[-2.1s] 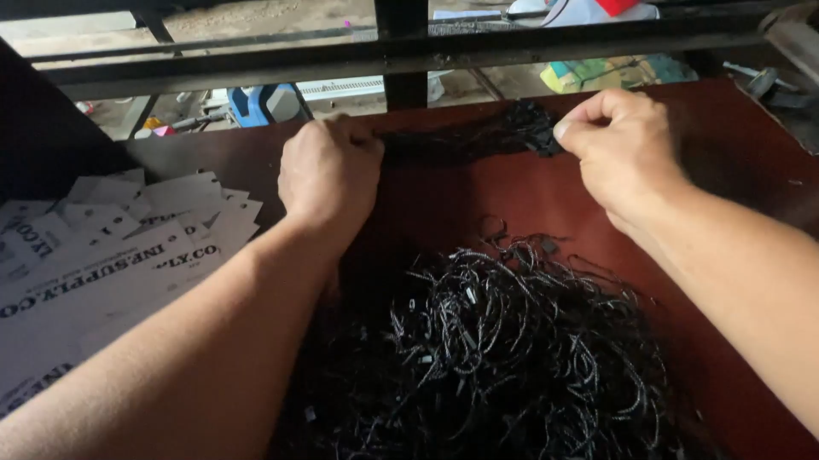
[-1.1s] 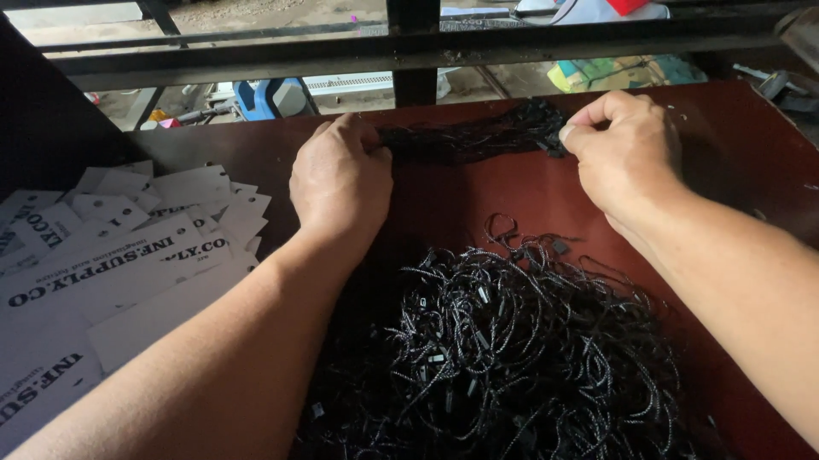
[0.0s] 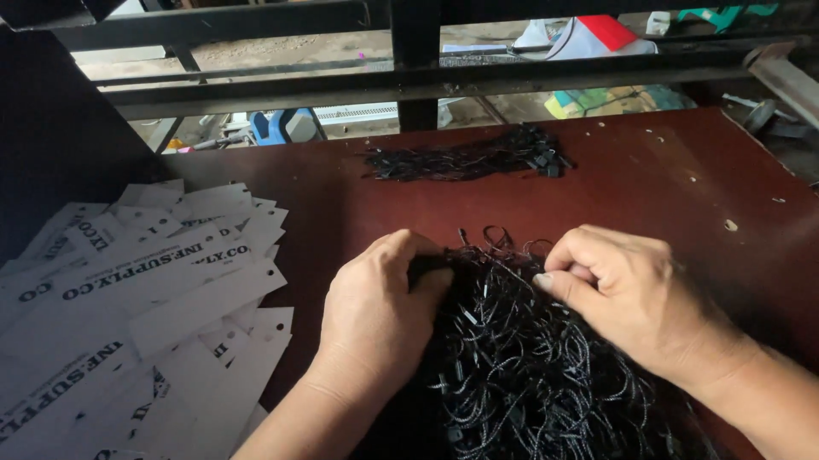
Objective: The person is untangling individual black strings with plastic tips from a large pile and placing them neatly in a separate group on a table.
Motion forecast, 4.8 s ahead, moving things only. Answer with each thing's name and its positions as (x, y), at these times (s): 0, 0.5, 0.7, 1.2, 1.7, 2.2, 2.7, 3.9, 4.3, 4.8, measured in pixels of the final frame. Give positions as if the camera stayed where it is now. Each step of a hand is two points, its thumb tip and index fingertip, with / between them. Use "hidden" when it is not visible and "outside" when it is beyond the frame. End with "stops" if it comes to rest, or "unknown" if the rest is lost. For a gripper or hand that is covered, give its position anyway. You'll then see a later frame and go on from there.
black string with plastic tips: (514, 272) (541, 259) (550, 259) (562, 234) (509, 206) (481, 197) (471, 157) hidden hidden hidden
left hand: (444, 277)/(438, 263) (433, 270)/(432, 267) (434, 249)/(430, 253) (563, 255)/(563, 246) (420, 224)/(422, 227) (365, 219)/(377, 222) (374, 161)/(375, 166) (349, 188)/(347, 180) (366, 227)/(367, 230) (367, 229)/(368, 228)
right hand: (542, 280)/(557, 282) (565, 260)/(575, 266) (579, 257)/(556, 257) (559, 210)/(550, 205) (603, 206)/(596, 203) (589, 185)/(589, 195) (564, 145)/(560, 150) (652, 182)/(651, 164) (587, 297)/(555, 262) (611, 282)/(583, 261)

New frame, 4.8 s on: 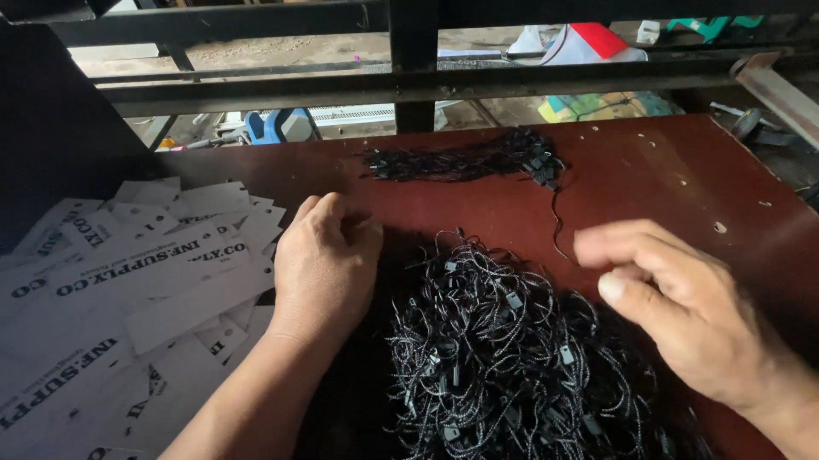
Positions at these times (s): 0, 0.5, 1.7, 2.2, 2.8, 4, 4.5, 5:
black string with plastic tips: (558, 224) (558, 224) (558, 224) (558, 224) (571, 229) (567, 239) (527, 219) (489, 161)
left hand: (365, 229)/(366, 228) (365, 228)/(365, 230) (364, 230)/(372, 232) (366, 230)/(370, 231) (363, 228)/(371, 226) (360, 227)/(374, 232) (517, 208)/(476, 114) (416, 176)/(419, 198)
right hand: (608, 282)/(581, 262) (574, 307)/(562, 273) (638, 191)/(629, 199) (597, 277)/(607, 273) (577, 175)/(585, 169) (551, 182)/(560, 191) (508, 185)/(509, 182) (571, 137)/(570, 133)

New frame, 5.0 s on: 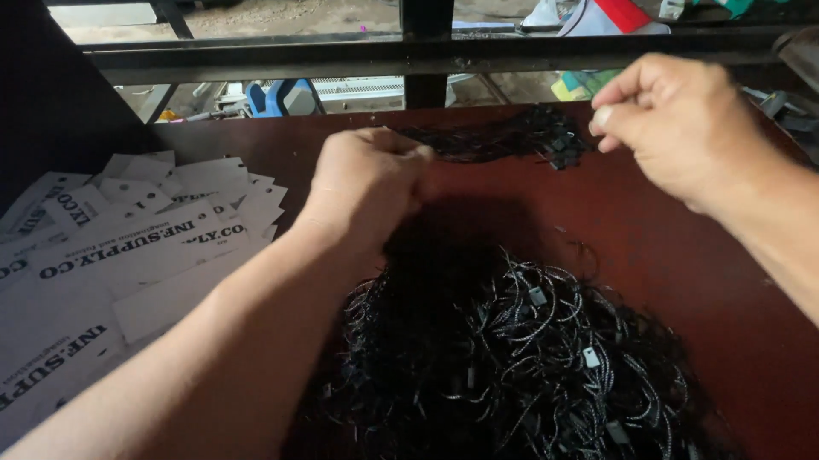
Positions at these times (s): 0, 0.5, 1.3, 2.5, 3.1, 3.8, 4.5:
black string with plastic tips: (512, 141) (480, 146) hidden hidden hidden hidden hidden
black string with plastic tips: hidden (580, 256) (565, 250) (545, 246) (558, 250) (584, 246) (583, 204)
left hand: (430, 155)/(433, 179) (390, 148)/(390, 152) (447, 250)/(432, 264) (450, 216)/(452, 195) (492, 215)/(486, 250) (452, 273)/(487, 254) (633, 247)/(558, 116)
right hand: (601, 116)/(600, 110) (571, 140)/(566, 140) (571, 259)/(568, 265) (583, 246)/(555, 244) (609, 232)/(602, 215) (637, 228)/(613, 221) (602, 215)/(592, 179)

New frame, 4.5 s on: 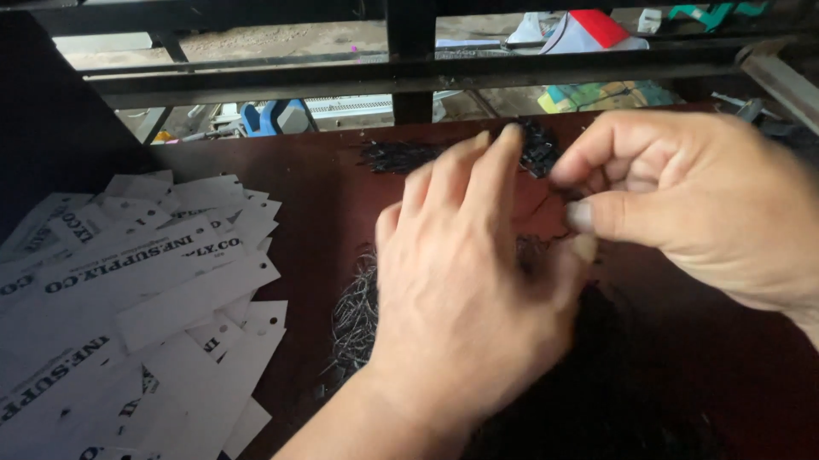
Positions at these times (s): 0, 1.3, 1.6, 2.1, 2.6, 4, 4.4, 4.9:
black string with plastic tips: (557, 211) (571, 202) (549, 224) (563, 200) (573, 155) (464, 153) (464, 155) hidden
left hand: (586, 244)/(516, 132) (403, 300)/(446, 281) (367, 300)/(395, 293) (401, 261)/(375, 233) (461, 218)/(455, 255) (364, 162)/(371, 173) (358, 165)/(356, 155) (438, 254)/(414, 243)
right hand: (568, 219)/(557, 187) (672, 154)/(665, 143) (604, 205)/(603, 206) (631, 149)/(626, 150) (704, 70)/(708, 50) (550, 146)/(549, 144) (557, 144)/(553, 135) (521, 292)/(501, 276)

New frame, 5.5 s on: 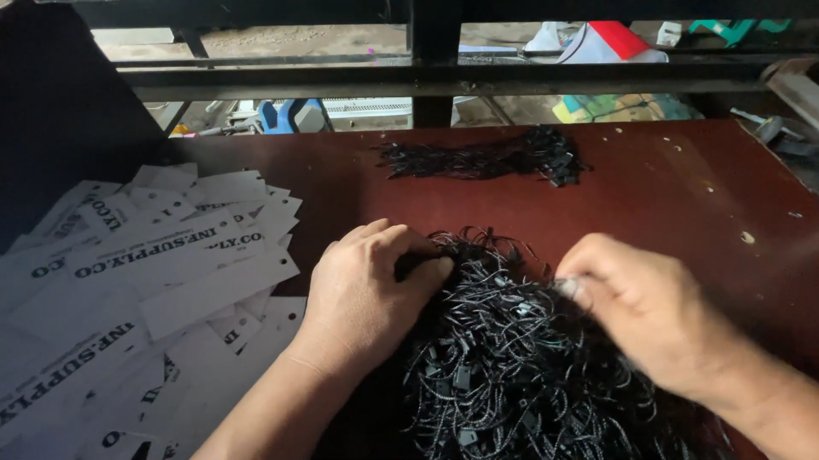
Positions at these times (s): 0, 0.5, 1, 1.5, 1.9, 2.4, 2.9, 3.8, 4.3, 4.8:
black string with plastic tips: (550, 286) (573, 270) (597, 269) (570, 243) (575, 238) (598, 205) (637, 176) (474, 175) (486, 158) hidden
left hand: (446, 263)/(433, 262) (489, 215)/(478, 215) (527, 266)/(518, 281) (570, 232)/(565, 255) (556, 244)/(517, 151) (518, 269)/(508, 284) (581, 229)/(562, 252) (380, 185)/(397, 185) (396, 165)/(401, 170) (369, 188)/(367, 181)
right hand: (570, 288)/(565, 294) (578, 278)/(581, 262) (627, 213)/(613, 230) (572, 248)/(562, 240) (620, 227)/(592, 219) (710, 144)/(706, 145) (761, 134)/(754, 131) (564, 176)/(562, 187) (576, 152)/(570, 161) (613, 175)/(606, 170)

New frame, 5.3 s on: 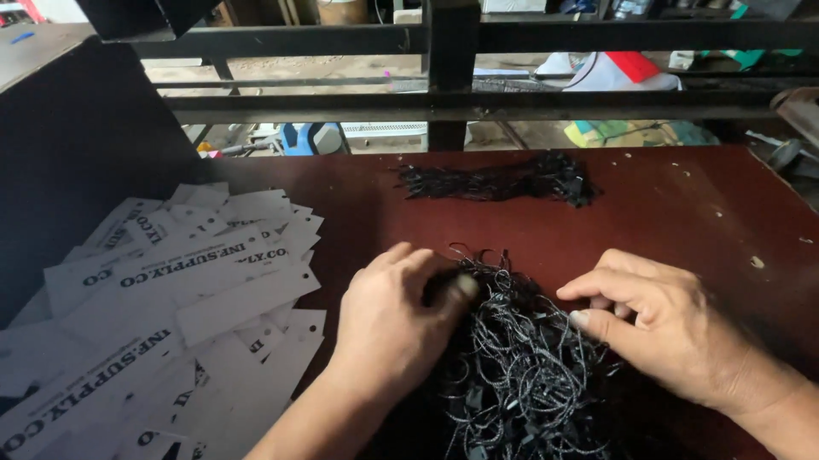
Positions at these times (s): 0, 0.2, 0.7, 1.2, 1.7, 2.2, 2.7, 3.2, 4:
black string with plastic tips: hidden hidden hidden hidden (437, 275) (439, 269) (523, 272) (521, 263) (517, 279)
left hand: (474, 281)/(457, 272) (409, 291)/(439, 266) (419, 277)/(432, 263) (404, 309)/(445, 273) (428, 289)/(405, 310) (411, 312)/(422, 306) (505, 318)/(510, 295) (487, 275)/(499, 271) (521, 298)/(509, 275)
right hand: (578, 319)/(562, 303) (584, 309)/(570, 298) (578, 306)/(568, 298) (583, 307)/(573, 299) (584, 303)/(573, 298) (580, 277)/(566, 271) (525, 269)/(500, 272) (535, 266)/(517, 250) (531, 284)/(521, 297)

